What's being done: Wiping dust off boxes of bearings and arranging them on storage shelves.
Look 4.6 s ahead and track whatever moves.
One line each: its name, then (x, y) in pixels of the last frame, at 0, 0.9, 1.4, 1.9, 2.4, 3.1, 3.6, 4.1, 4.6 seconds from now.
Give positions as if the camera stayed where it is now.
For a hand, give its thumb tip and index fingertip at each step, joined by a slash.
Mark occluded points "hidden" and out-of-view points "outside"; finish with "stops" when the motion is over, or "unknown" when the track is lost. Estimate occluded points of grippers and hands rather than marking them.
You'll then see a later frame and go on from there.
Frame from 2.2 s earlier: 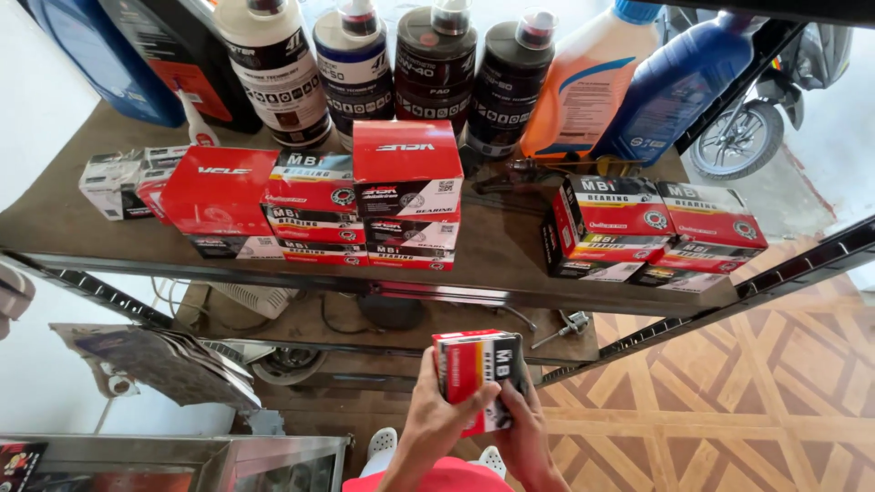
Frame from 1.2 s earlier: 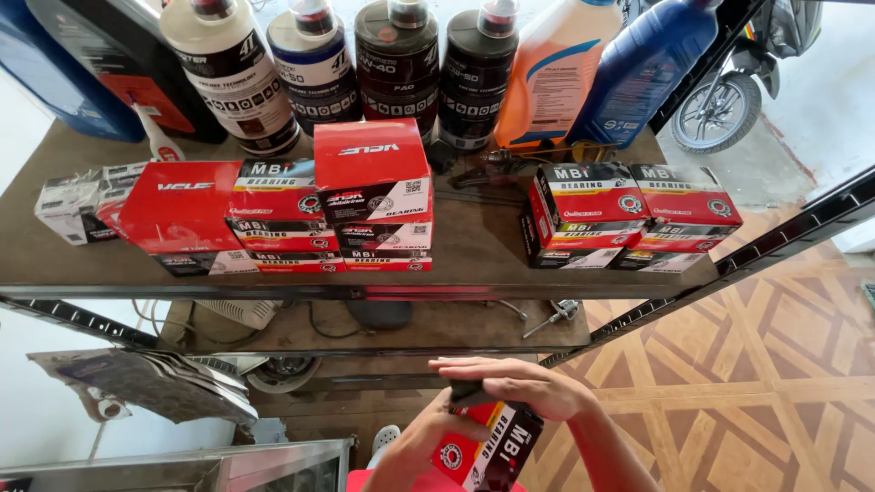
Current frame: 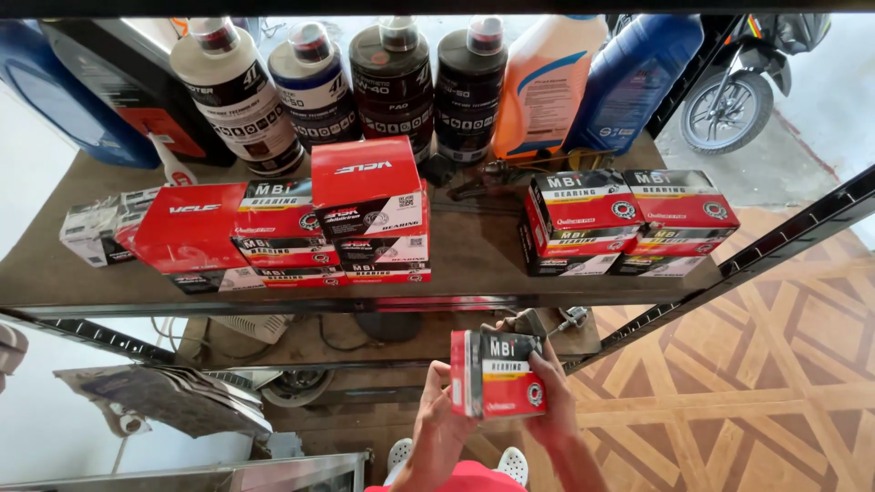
red and black MBi bearing box: (498, 373) (478, 415) (466, 346) (459, 327) (459, 376) (460, 391) (479, 409) (480, 430) (501, 449)
dark grey-green cloth: (522, 325) (462, 366) (526, 331) (446, 355) (490, 341) (413, 372) (499, 340) (560, 347) (529, 397)
left hand: (452, 393)/(460, 375) (467, 440)/(471, 406) (448, 337)/(469, 332) (436, 325)/(453, 329) (438, 376)/(455, 373) (422, 394)/(423, 336) (450, 400)/(456, 343) (469, 412)/(489, 341) (491, 402)/(503, 343)
right hand: (531, 367)/(532, 340) (497, 364)/(473, 365) (491, 395)/(514, 336) (451, 443)/(450, 360) (519, 342)/(488, 313) (499, 414)/(485, 411) (521, 382)/(502, 365) (558, 439)/(537, 353) (552, 479)/(508, 382)

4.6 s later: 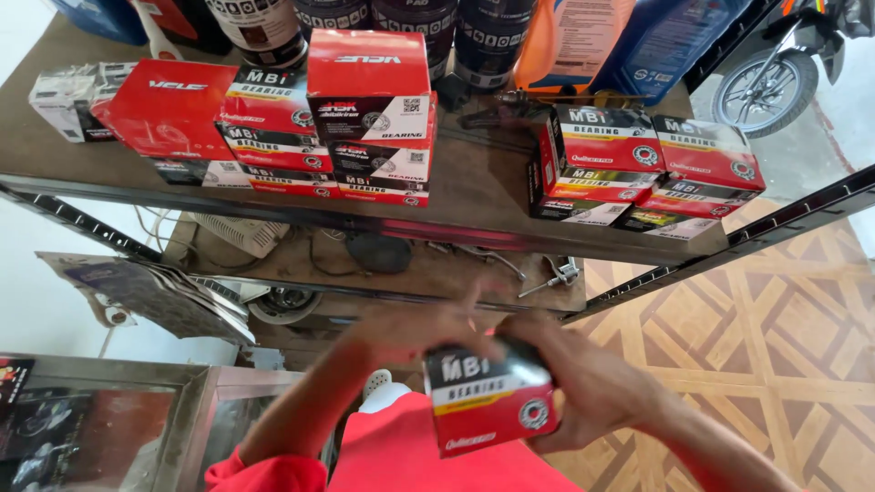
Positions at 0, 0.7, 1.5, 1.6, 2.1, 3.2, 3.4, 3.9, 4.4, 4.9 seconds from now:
red and black MBi bearing box: (489, 396) (548, 95) (498, 155) (497, 155) (494, 176) (507, 170) stops
dark grey-green cloth: (526, 351) (622, 80) (618, 181) (615, 184) (627, 188) (537, 139) (498, 136) (464, 161) (485, 342) (416, 307)
red VCLE bearing box: (370, 83) (370, 83) (370, 83) (370, 83) (370, 83) (370, 83) (350, 84) (304, 48) (424, 298) (460, 289)
left hand: (488, 349)/(508, 297) (478, 160)/(497, 58) (457, 186)/(459, 122) (451, 182)/(465, 122) (449, 192)/(477, 132) (381, 145)/outside (358, 173)/(339, 2) (376, 152)/outside (376, 315)/(425, 297) (404, 313)/(451, 307)
right hand: (535, 432)/(508, 334) (569, 171)/(582, 33) (530, 184)/(547, 103) (531, 190)/(544, 107) (524, 206)/(545, 146) (464, 138)/outside (434, 153)/(394, 14) (429, 148)/(419, 6) (445, 381)/(457, 247) (437, 348)/(421, 309)

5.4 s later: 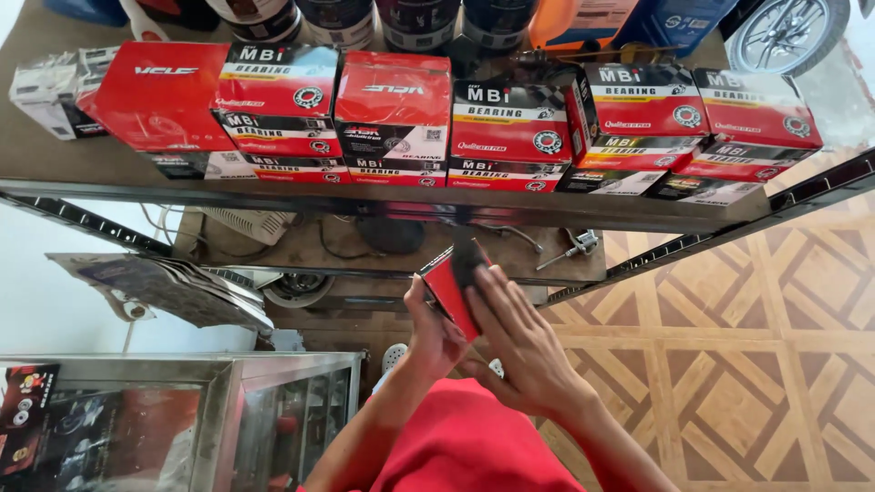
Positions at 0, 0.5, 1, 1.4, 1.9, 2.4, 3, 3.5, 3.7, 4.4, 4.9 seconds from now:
dark grey-green cloth: (469, 264) (490, 254) (480, 305) (494, 276) (496, 268) (503, 279) (531, 260) (533, 261) (516, 252) (514, 298) (514, 250)
red VCLE bearing box: (451, 291) (467, 296) (480, 316) (482, 315) (461, 284) (467, 269) (482, 260) (543, 302) (525, 299) (497, 274) (492, 288)
left hand: (417, 277)/(449, 308) (438, 284)/(466, 305) (500, 344)/(509, 313) (481, 327)/(492, 293) (442, 286)/(499, 256) (450, 271)/(490, 250) (454, 260)/(491, 278) (481, 300)/(496, 265) (500, 303)/(509, 293) (481, 282)/(498, 286) (492, 300)/(495, 282)
right hand: (463, 356)/(470, 286) (461, 346)/(490, 268) (481, 361)/(468, 280) (494, 315)/(492, 262) (499, 337)/(499, 281) (481, 345)/(509, 292) (475, 337)/(521, 282) (582, 331)/(569, 250) (569, 318)/(537, 234) (505, 363)/(505, 335) (518, 300)/(524, 260)

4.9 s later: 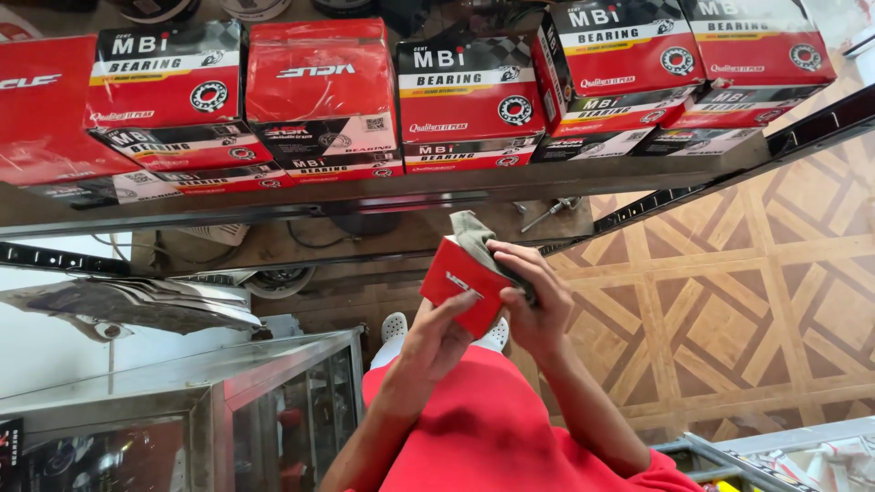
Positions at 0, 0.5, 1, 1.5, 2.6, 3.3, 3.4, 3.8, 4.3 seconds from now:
dark grey-green cloth: (483, 246) (486, 269) (439, 243) (499, 295) (547, 292) (515, 291) (517, 293) (528, 310) (514, 344)
red VCLE bearing box: (465, 286) (435, 274) (461, 291) (453, 305) (454, 294) (449, 279) (452, 281) (457, 284) (458, 292)
left hand: (468, 296)/(470, 273) (435, 273)/(456, 270) (463, 316)/(446, 266) (463, 314)/(432, 251) (437, 247)/(441, 254) (406, 281)/(404, 269) (414, 287)/(407, 272) (446, 291)/(405, 263) (434, 294)/(420, 229)
right hand: (492, 304)/(495, 254) (459, 344)/(489, 280) (475, 347)/(474, 300) (455, 365)/(468, 320) (537, 322)/(542, 300) (468, 321)/(485, 245) (474, 320)/(487, 247) (458, 331)/(510, 261) (452, 366)/(513, 317)

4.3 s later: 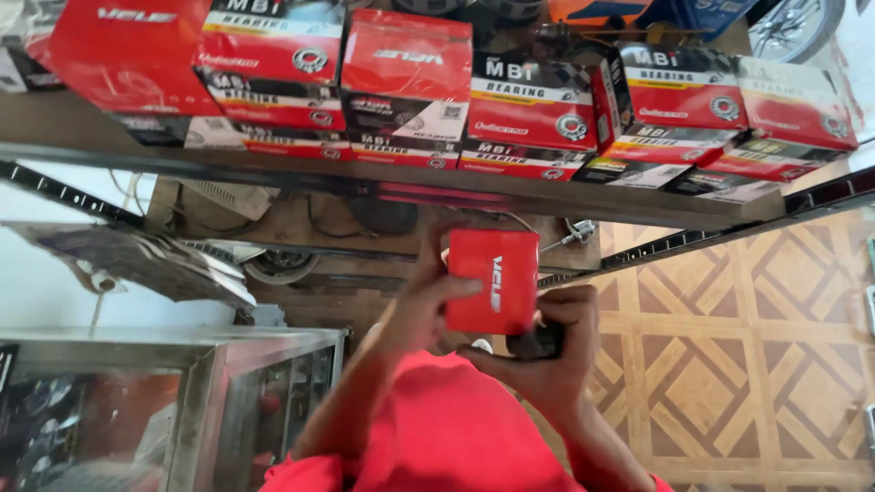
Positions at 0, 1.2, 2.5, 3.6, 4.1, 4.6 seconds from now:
dark grey-green cloth: (537, 339) (640, 55) (659, 74) outside (657, 49) hidden
red VCLE bearing box: (492, 282) (577, 27) (553, 91) (536, 112) stops
red and black MBi bearing box: (670, 102) (670, 102) (670, 102) hidden hidden (556, 55)
red VCLE bearing box: (629, 174) (629, 174) (629, 174) (629, 174) (633, 139) (670, 154)
left hand: (468, 281)/(462, 219) (508, 116)/(500, 35) (515, 147)/(542, 24) unknown
right hand: (472, 352)/(541, 313) (589, 129)/(616, 9) (662, 55)/(704, 22) (807, 158)/outside (664, 192)/(684, 133) (683, 211)/(738, 133)

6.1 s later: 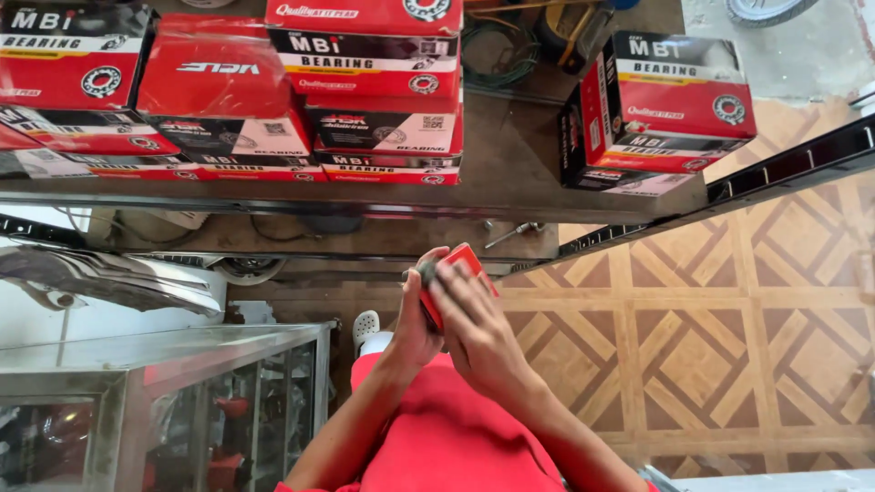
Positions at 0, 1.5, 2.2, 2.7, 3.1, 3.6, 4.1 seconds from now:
dark grey-green cloth: (431, 277) (387, 291) (354, 286) (387, 314) (422, 299) (452, 294) (445, 311)
red VCLE bearing box: (461, 280) (398, 342) (326, 313) (314, 316) (363, 309) (413, 309) (426, 369)
left hand: (410, 274)/(441, 251) (403, 356)/(368, 270) (309, 309)/(325, 285) (304, 300)/(317, 288) (341, 288)/(371, 276) (386, 313)/(422, 305) (409, 396)/(412, 303)
right hand: (444, 315)/(428, 281) (423, 311)/(392, 301) (347, 353)/(347, 298) (372, 355)/(385, 323) (412, 380)/(411, 315) (416, 382)/(468, 295) (478, 403)/(449, 299)

